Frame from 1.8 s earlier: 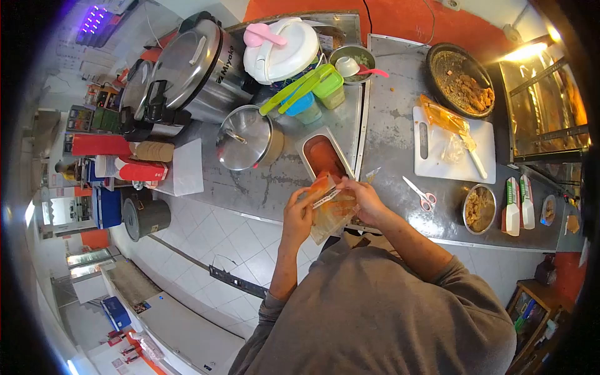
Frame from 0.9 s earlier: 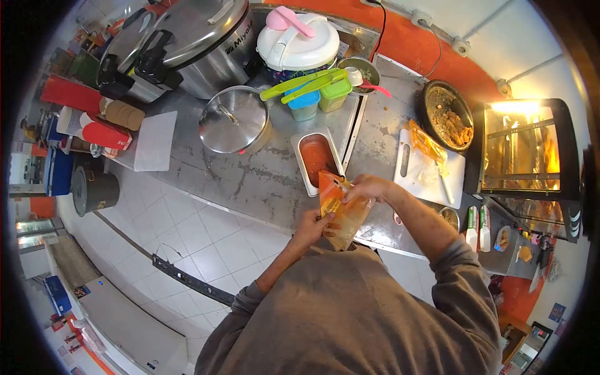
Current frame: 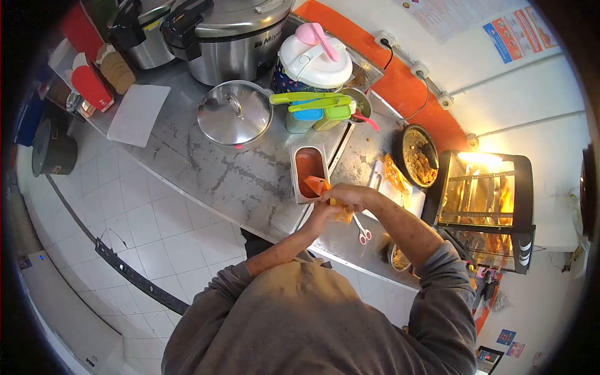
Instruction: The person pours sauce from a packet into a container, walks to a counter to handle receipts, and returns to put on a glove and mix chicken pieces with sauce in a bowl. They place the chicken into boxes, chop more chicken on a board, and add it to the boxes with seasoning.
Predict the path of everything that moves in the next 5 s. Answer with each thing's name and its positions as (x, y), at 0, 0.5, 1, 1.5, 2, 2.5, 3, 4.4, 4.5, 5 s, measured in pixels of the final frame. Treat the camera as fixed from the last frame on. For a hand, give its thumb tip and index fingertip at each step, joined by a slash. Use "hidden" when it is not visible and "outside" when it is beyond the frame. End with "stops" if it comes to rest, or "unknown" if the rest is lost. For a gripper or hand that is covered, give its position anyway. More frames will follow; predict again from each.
orange sauce packet: (330, 197) (323, 176) (318, 175) (317, 175) (323, 175) (321, 175) (322, 175) (404, 167) (419, 169) (447, 200)
left hand: (340, 210)/(339, 199) (332, 165)/(341, 173) (326, 177)/(332, 178) (319, 171)/(329, 174) (315, 167)/(329, 167) (324, 171)/(332, 172) (310, 166)/(321, 169) (383, 197)/(380, 191) (387, 187)/(384, 179) (393, 180)/(391, 179)
right hand: (322, 196)/(324, 204) (335, 192)/(337, 186) (335, 194)/(333, 181) (334, 192)/(331, 178) (343, 192)/(336, 174) (339, 188)/(333, 174) (339, 191)/(328, 174) (409, 173)/(411, 170) (423, 175)/(426, 174) (449, 203)/(453, 201)

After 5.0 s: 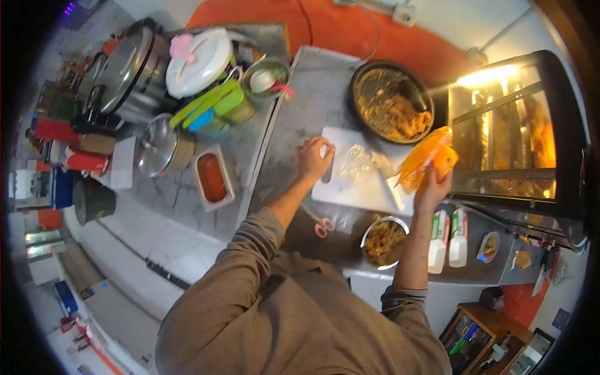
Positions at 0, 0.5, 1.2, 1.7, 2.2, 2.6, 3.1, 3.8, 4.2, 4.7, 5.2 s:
orange sauce packet: (427, 159) (401, 226) (417, 346) outside (479, 354) (501, 326) (498, 304) stops
small plastic packet scrap: (265, 193) (267, 191) (309, 238) (438, 338) (494, 317) (512, 314) (508, 300) hidden hidden hidden hidden
left hand: (332, 151)/(328, 149) (269, 194)/(266, 192) (311, 248)/(307, 233) (429, 345)/(439, 336) (491, 320)/(497, 312) (510, 317)/(514, 312) (507, 301)/(509, 296) (500, 302)/(501, 298) (507, 308)/(507, 305) (495, 301)/(492, 299) (494, 317)/(493, 312)
right hand: (432, 164)/(440, 159) (402, 234)/(418, 225) (417, 362)/(429, 358) outside (481, 359)/(483, 359) (503, 330)/(502, 331) (500, 307)/(499, 308) (499, 306)/(499, 309) (494, 300)/(492, 300) (479, 324)/(477, 323) (469, 363)/(466, 363)

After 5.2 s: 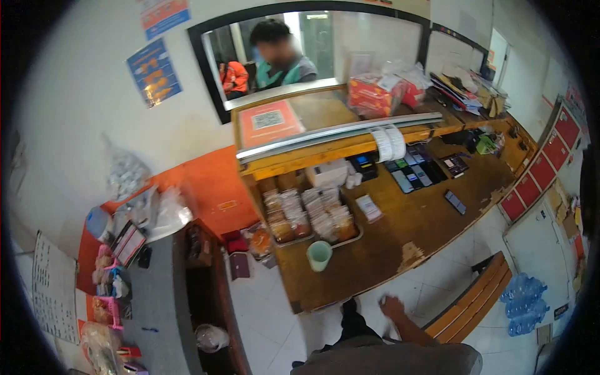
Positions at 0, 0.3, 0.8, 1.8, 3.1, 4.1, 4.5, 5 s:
left hand: (265, 352)/(262, 353) (280, 324)/(279, 327) (288, 293)/(286, 304) (293, 304)/(286, 310) unknown
right hand: (381, 305)/(385, 305) (420, 156)/(422, 149) (424, 137)/(421, 130) (264, 112)/(263, 105) unknown

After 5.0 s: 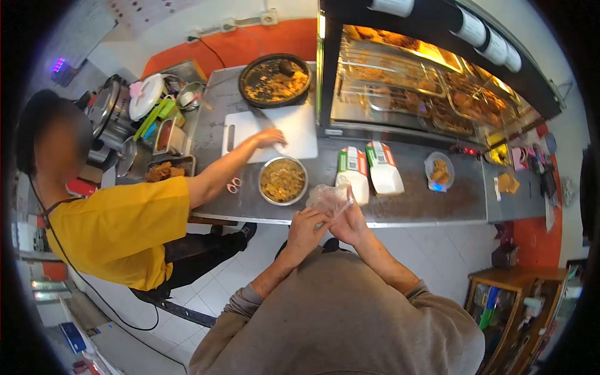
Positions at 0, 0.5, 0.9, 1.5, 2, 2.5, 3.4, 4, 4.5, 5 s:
rectangular steel sauce container: (168, 137) (168, 137) (168, 137) (171, 133) (206, 127) (280, 171) (278, 178) stops
small black ladle: hidden hidden hidden hidden hidden hidden (277, 161) (288, 177) (329, 177) (334, 183)
left hand: (329, 224)/(326, 221) (359, 239)/(357, 234) (250, 142)/(239, 132) (176, 138)/(156, 128) (217, 141)/(192, 120) (298, 179)/(261, 158) (261, 202)/(264, 200) (261, 203)/(264, 200) (263, 210)/(270, 208) (259, 212)/(265, 209)
right hand: (350, 185)/(326, 189) (380, 190)/(349, 182) (304, 145)/(286, 156) (310, 158)/(316, 162) (320, 181)/(323, 176) (341, 179)/(344, 169) (284, 148)/(285, 154) (322, 156)/(315, 162) (352, 180)/(348, 181) (352, 199)/(351, 197)

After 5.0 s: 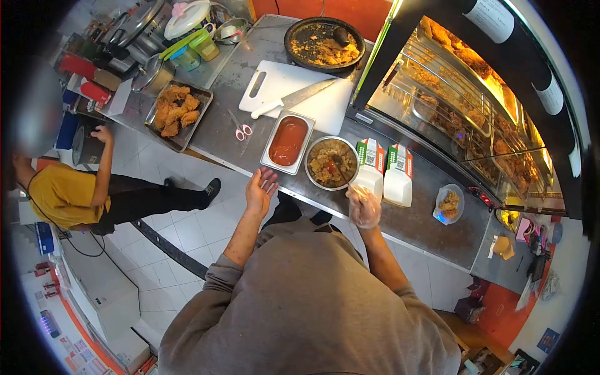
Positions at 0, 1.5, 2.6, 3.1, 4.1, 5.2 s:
small black ladle: (344, 172) (310, 149) (355, 162) (276, 150) stops
left hand: (257, 170)/(264, 169) (255, 163)/(264, 165) (257, 164)/(263, 164) (260, 158)/(265, 159) (307, 179)/(307, 179) (307, 176)/(306, 176)
right hand: (355, 196)/(355, 193) (352, 152)/(345, 154) (393, 178)/(385, 174) (320, 157)/(333, 143) (327, 179)/(322, 163) (330, 174)/(323, 157)

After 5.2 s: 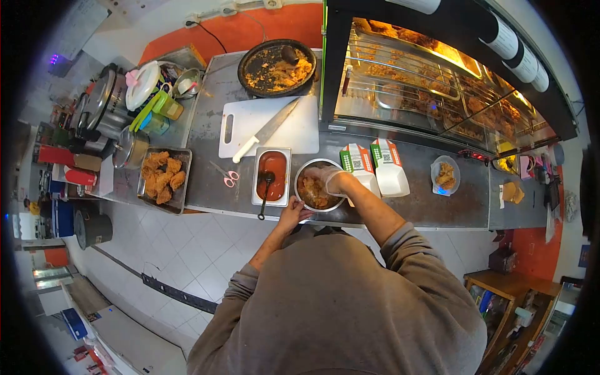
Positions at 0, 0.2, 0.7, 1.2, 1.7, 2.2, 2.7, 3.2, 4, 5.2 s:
chopped fried chicken pieces: (316, 190) (315, 189) (316, 183) (315, 188) (315, 188) (319, 184) (317, 187) (319, 184) (321, 192) (359, 197)
left hand: (303, 201)/(302, 201) (303, 201)/(302, 201) (303, 200)/(301, 200) (302, 199)/(303, 199) (304, 200)/(303, 200) (305, 200)/(303, 200) (307, 199)/(305, 198) (308, 199)/(305, 199) (310, 206)/(314, 204) (321, 211)/(322, 212)
right hand: (322, 192)/(310, 178) (319, 194)/(313, 178) (317, 191)/(314, 183) (323, 189)/(313, 178) (319, 191)/(319, 178) (318, 190)/(316, 181) (323, 192)/(311, 179) (324, 194)/(315, 179) (327, 193)/(323, 174) (360, 195)/(362, 188)

